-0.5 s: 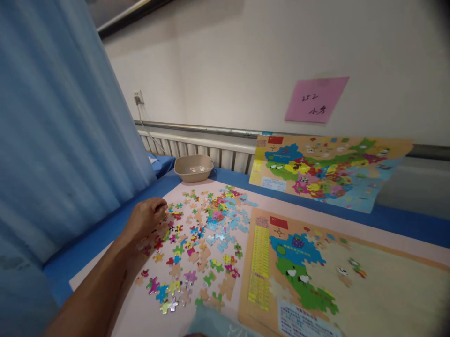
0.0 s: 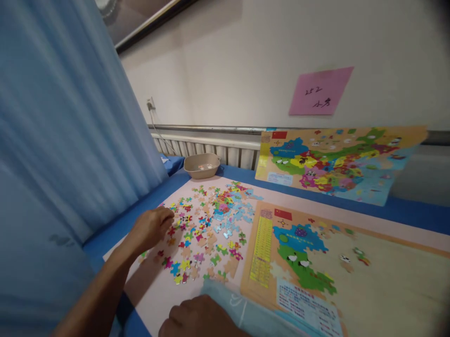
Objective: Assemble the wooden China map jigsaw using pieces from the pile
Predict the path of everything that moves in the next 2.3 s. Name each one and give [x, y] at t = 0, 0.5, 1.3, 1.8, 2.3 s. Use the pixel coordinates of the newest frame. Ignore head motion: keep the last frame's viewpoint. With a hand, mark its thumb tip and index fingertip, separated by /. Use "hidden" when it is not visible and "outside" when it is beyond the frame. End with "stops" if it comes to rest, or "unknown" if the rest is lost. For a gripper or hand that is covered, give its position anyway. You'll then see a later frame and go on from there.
left hand: [170, 217]/[171, 224] [178, 238]/[183, 242] [137, 241]/[142, 238] [132, 240]/[137, 235] [126, 253]/[132, 250]
right hand: outside/[169, 336] outside outside stops

